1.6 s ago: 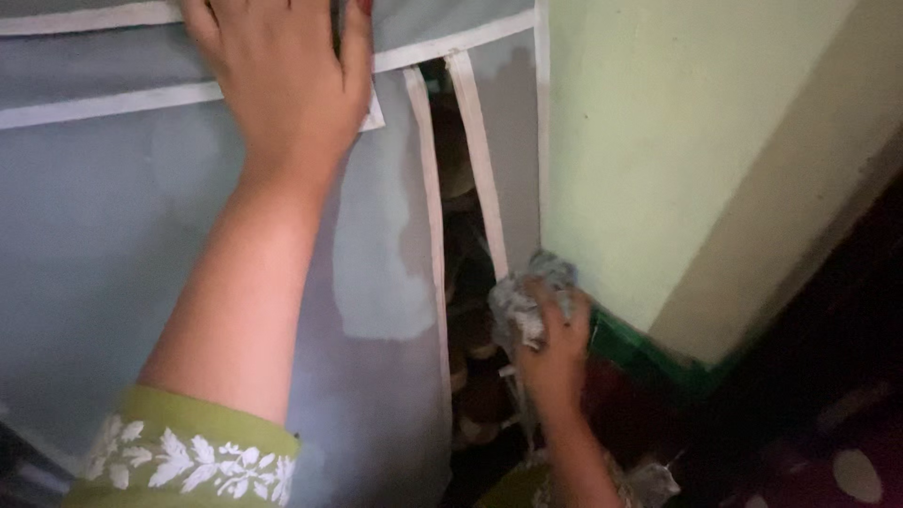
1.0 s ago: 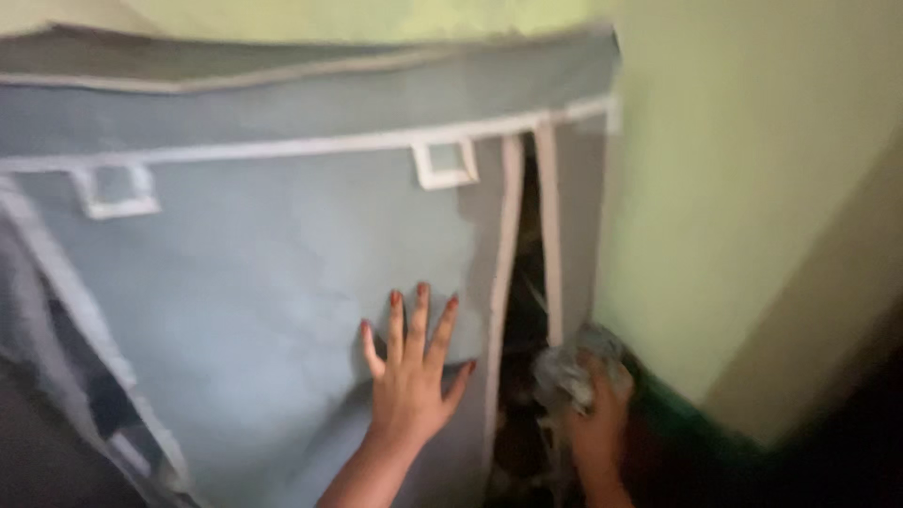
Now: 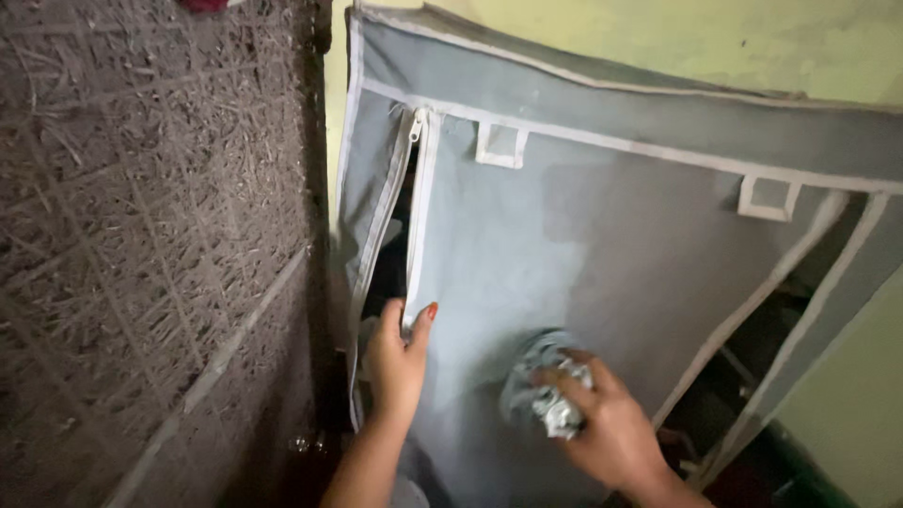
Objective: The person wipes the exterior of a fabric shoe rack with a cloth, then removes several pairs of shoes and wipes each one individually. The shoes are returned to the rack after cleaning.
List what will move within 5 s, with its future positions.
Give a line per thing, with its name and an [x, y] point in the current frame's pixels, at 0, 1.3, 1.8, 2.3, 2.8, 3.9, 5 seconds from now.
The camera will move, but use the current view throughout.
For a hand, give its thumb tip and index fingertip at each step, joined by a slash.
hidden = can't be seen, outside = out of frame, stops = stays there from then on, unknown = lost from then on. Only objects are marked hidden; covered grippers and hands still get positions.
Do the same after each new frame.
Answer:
crumpled light blue cloth: [547, 384] [482, 356] [435, 345] [461, 234] [504, 215] [503, 323] [548, 416]
gray fabric shoe rack flap: [564, 303] [541, 299] [529, 290] [527, 299] [519, 295] [538, 288] [529, 303]
left hand: [432, 312]/[413, 311] [417, 389]/[414, 403] [416, 394]/[410, 390] [420, 387]/[417, 393] [421, 386]/[416, 396] [423, 389]/[416, 403] [431, 389]/[424, 407]
right hand: [564, 423]/[543, 352] [491, 391]/[471, 327] [454, 379]/[418, 359] [484, 275]/[443, 265] [519, 267]/[488, 244] [523, 352]/[485, 343] [575, 468]/[550, 430]

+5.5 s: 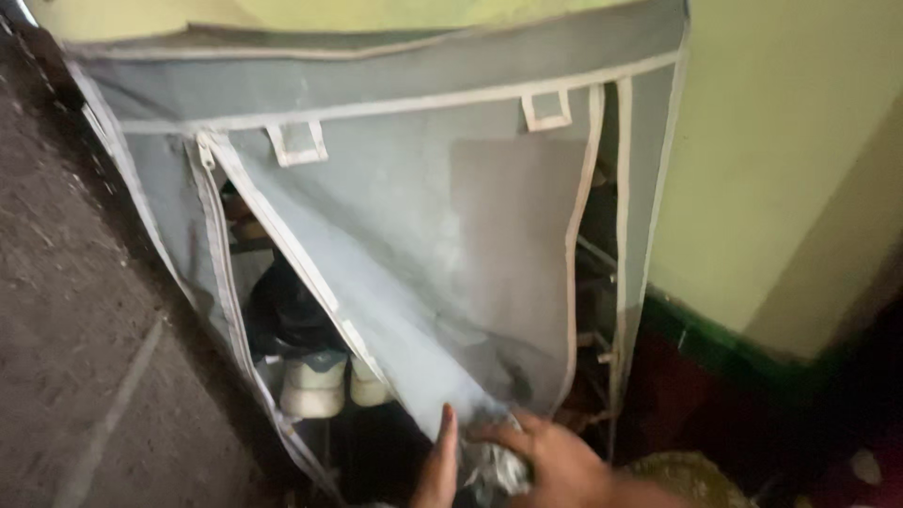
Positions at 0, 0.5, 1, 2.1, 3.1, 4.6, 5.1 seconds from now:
crumpled light blue cloth: [494, 459] [511, 408] [545, 310] outside [612, 120] hidden [598, 242]
gray fabric shoe rack flap: [437, 268] [480, 267] [423, 213] [440, 53] [439, 65] hidden hidden
left hand: [447, 419]/[450, 412] [585, 383]/[581, 343] [423, 226]/[403, 211] [406, 81]/[343, 38] [267, 127]/[156, 51] [225, 245]/[179, 249] [237, 274]/[148, 244]
right hand: [517, 477]/[478, 415] [565, 356]/[625, 269] [534, 317]/[544, 173] outside [600, 118]/outside unknown

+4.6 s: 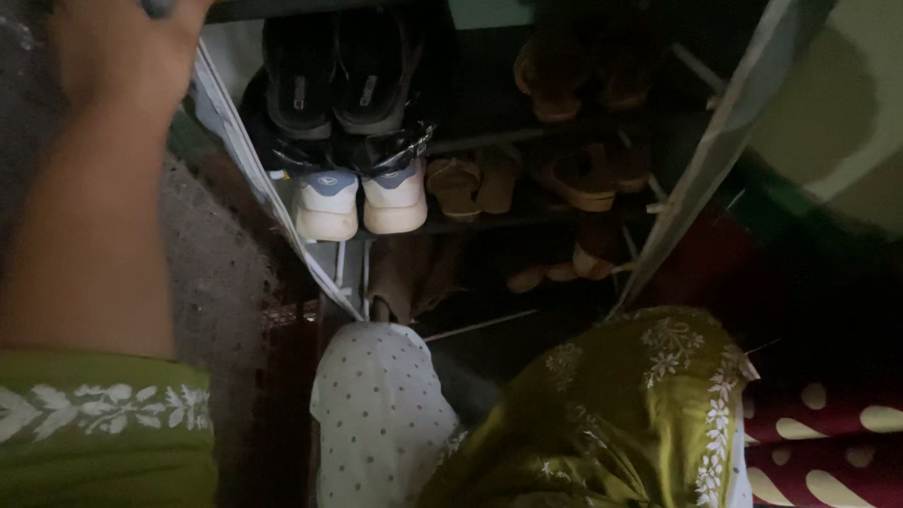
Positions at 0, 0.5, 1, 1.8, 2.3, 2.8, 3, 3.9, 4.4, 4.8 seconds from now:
crumpled light blue cloth: hidden [727, 25] [605, 206] [529, 255] [545, 268] [567, 280] [582, 305] [590, 292] [662, 286] [713, 301]
left hand: [193, 3]/[135, 7] [221, 53]/outside [382, 156]/[291, 128] [517, 290]/[509, 234] [542, 279]/[529, 236] [562, 301]/[551, 249] [576, 332]/[570, 273] [574, 319]/[538, 269] [658, 314]/[648, 284] [696, 304]/[672, 273]

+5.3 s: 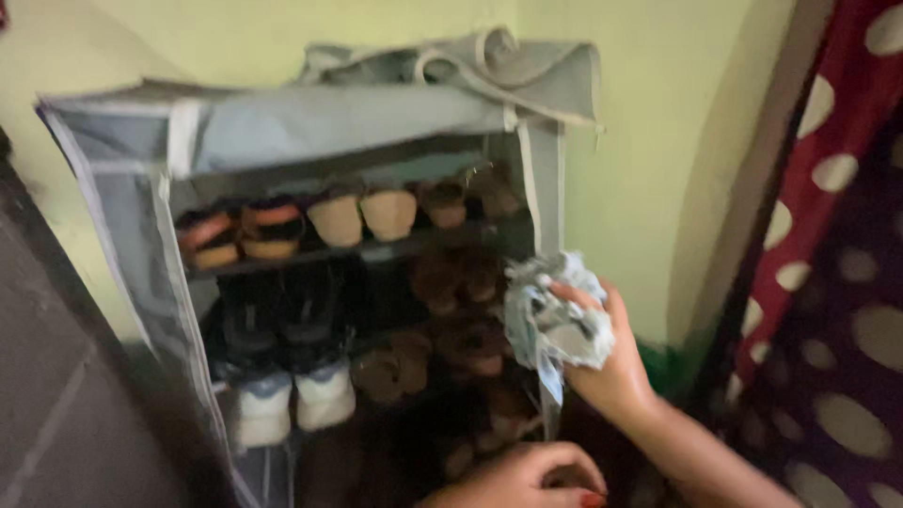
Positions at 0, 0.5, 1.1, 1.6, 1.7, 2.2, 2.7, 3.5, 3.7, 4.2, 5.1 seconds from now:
crumpled light blue cloth: [559, 317] [618, 345] [606, 374] [600, 383] [586, 422] [588, 507] outside outside [567, 495] [563, 481] [563, 456]
tan slingback sandal with bow: [442, 202] [442, 202] [447, 187] [508, 223] [517, 278] [574, 409] [536, 419] [530, 450] [511, 454] [497, 462] [504, 477]
left hand: [589, 499]/[596, 490] [492, 215]/[472, 212] [445, 199]/[423, 184] [490, 286]/[472, 251] [505, 338]/[481, 308] outside/[546, 458] [544, 474]/[515, 448] [533, 459]/[507, 436] [524, 474]/[521, 451] [517, 479]/[489, 439] [513, 458]/[527, 474]
right hand: [553, 349]/[555, 288] [591, 354]/[620, 311] [591, 387]/[604, 341] [596, 418]/[601, 357] [599, 440]/[585, 384] [576, 469]/[570, 465] [569, 499]/[564, 466] [567, 503]/[564, 468] [568, 505]/[559, 463] [569, 502]/[562, 466] [581, 480]/[573, 431]

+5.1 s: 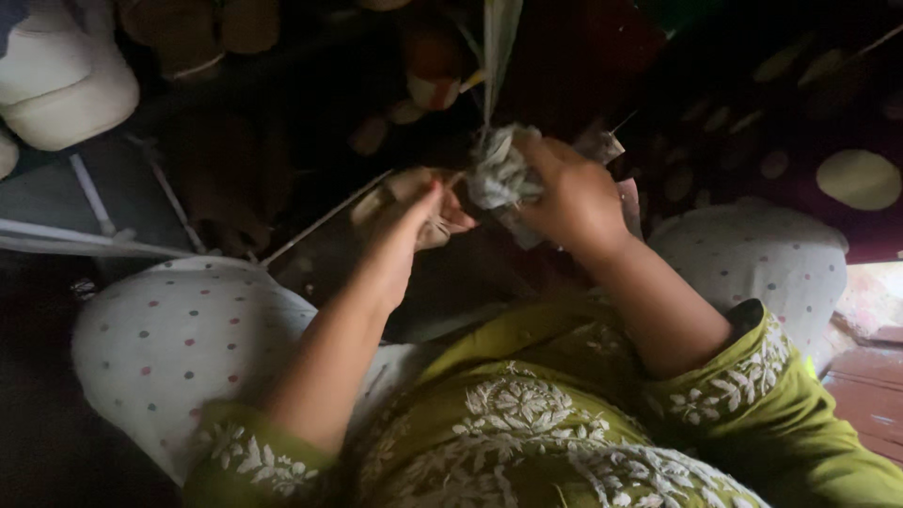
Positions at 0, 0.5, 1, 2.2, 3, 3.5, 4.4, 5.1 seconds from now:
crumpled light blue cloth: [505, 172] [483, 155] [514, 118] [496, 153] [541, 121] [552, 124] [533, 147] [535, 168]
tan slingback sandal with bow: [420, 206] [425, 185] [412, 166] [424, 186] [433, 177] [435, 181] [445, 173] [458, 182]
left hand: [433, 187]/[453, 200] [391, 177]/[418, 169] [375, 163]/[402, 167] [400, 183]/[425, 199] [396, 184]/[417, 202] [399, 187]/[428, 210] [396, 190]/[431, 194] [411, 189]/[435, 199]
right hand: [525, 200]/[525, 137] [498, 205]/[471, 142] [527, 149]/[501, 119] [496, 204]/[475, 155] [543, 153]/[522, 115] [548, 151]/[526, 113] [532, 184]/[505, 155] [523, 214]/[507, 183]

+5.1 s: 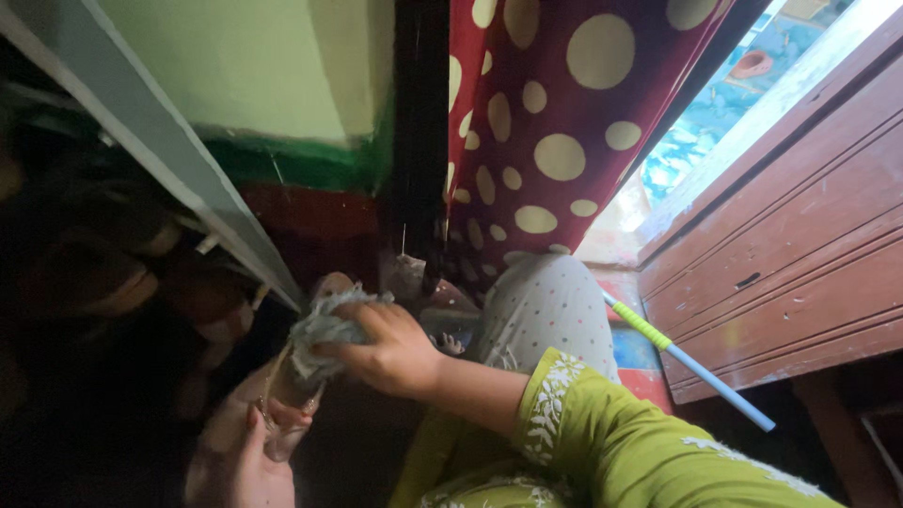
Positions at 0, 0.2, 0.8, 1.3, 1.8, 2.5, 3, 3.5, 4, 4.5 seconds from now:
crumpled light blue cloth: [332, 333] [314, 355] [293, 405] [283, 399] [275, 394] [289, 413] [295, 395] [298, 391] [294, 386] [291, 377]
tan slingback sandal with bow: [289, 378] [281, 388] [290, 337] [285, 331] [274, 324] [260, 414] [244, 422] [244, 416] [244, 417] [228, 407]
maroon polka dot curtain: [557, 127] [557, 127] [557, 127] [582, 130] [564, 122] [368, 258] stops
left hand: [249, 414]/[278, 405] [253, 401]/[277, 393] [272, 399]/[287, 389] [273, 399]/[282, 386] [273, 401]/[276, 383] [269, 435]/[255, 409] [228, 436]/[260, 430] [214, 432]/[253, 426] [208, 438]/[248, 423] [176, 454]/[213, 429]
right hand: [348, 368]/[316, 358] [336, 398]/[308, 384] [379, 300]/[385, 244] [525, 130]/[559, 87] [544, 128]/[570, 89] [325, 451]/[263, 415] [327, 416]/[276, 390] [338, 405]/[287, 387] [333, 406]/[286, 383] [337, 408]/[291, 377]

